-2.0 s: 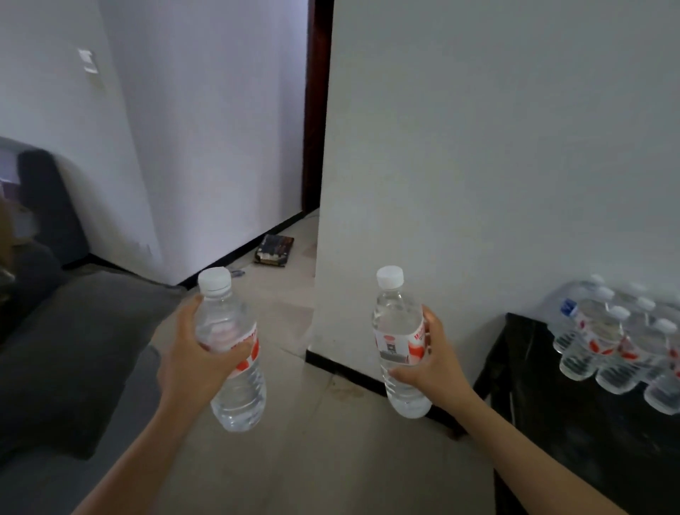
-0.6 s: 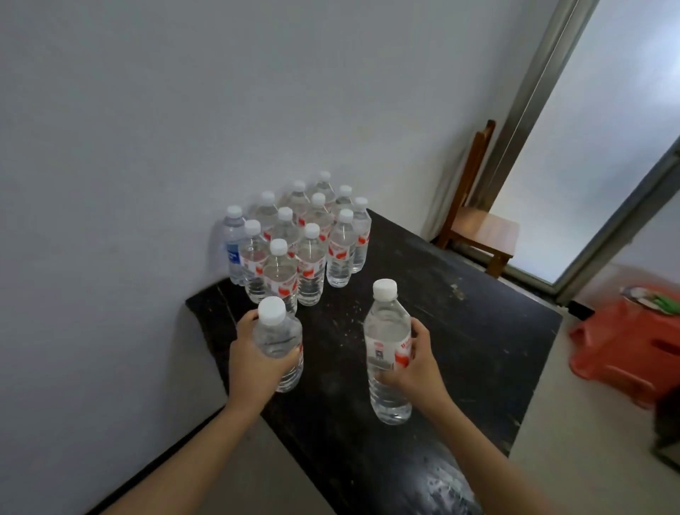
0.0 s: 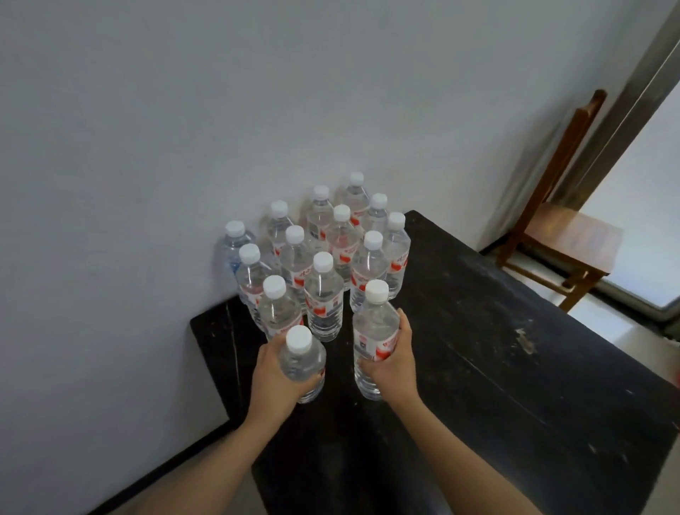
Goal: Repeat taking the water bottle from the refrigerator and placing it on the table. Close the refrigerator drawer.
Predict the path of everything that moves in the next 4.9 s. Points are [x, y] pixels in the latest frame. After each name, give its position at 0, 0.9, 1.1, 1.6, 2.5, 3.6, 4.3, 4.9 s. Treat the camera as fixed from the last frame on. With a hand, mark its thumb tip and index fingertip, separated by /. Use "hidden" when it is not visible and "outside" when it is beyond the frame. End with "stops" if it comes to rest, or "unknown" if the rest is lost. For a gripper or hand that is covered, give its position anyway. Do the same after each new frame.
clear water bottle with red and white label: [375, 340] [359, 334] [359, 334] [359, 334] [359, 334] hidden hidden hidden
left hand: [331, 372]/[304, 338] [308, 380]/[281, 327] [281, 403]/[263, 355] [271, 403]/[276, 376] unknown
right hand: [354, 362]/[393, 308] [351, 389]/[396, 333] [363, 404]/[409, 352] [369, 469]/[433, 430] unknown

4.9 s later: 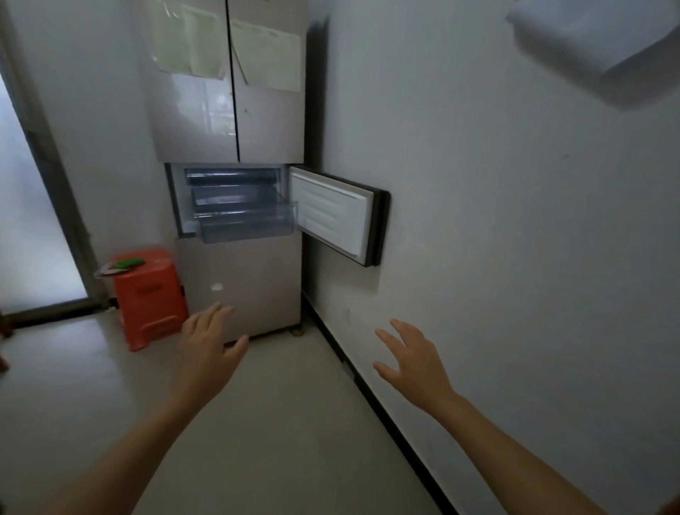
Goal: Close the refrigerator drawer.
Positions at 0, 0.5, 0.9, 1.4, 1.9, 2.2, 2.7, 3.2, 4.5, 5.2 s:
clear plastic refrigerator drawer: [243, 216] [243, 216] [243, 216] [243, 216] [243, 216] [243, 216] [241, 211] [242, 207] [235, 192] [228, 194]
small refrigerator door with white lining: [338, 216] [338, 216] [338, 216] [338, 216] [338, 216] [338, 216] [338, 216] [338, 216] [338, 216] [351, 223]
left hand: [239, 343]/[230, 312] [208, 274]/[191, 252] [217, 250]/[199, 232] [235, 228]/[221, 211] [230, 237]/[216, 213] [226, 230]/[218, 209] [222, 238]/[214, 205] [226, 233]/[223, 206] [224, 202]/[215, 187] [262, 188]/[258, 170]
right hand: [375, 371]/[381, 353] [301, 291]/[301, 272] [284, 253]/[287, 231] [273, 222]/[276, 204] [270, 234]/[269, 210] [275, 238]/[266, 208] [267, 235]/[260, 206] [265, 220]/[264, 199] [262, 201]/[259, 194] [337, 184]/[347, 177]

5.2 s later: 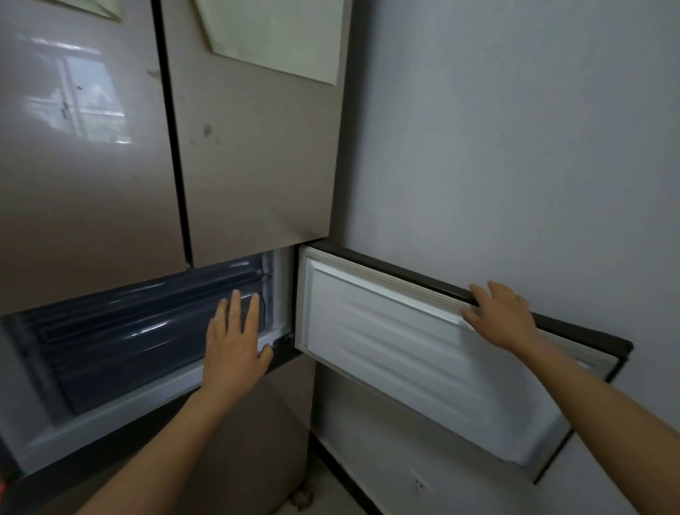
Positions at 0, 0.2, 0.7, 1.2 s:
small refrigerator door with white lining: [446, 356] [439, 356] [385, 405] [238, 422]
left hand: [270, 342]/[251, 292] [298, 330]/[273, 280] [447, 360]/[440, 335] [276, 446]/[251, 416]
right hand: [464, 308]/[476, 285] [484, 305]/[496, 311] [466, 355]/[437, 348] [298, 364]/[257, 355]

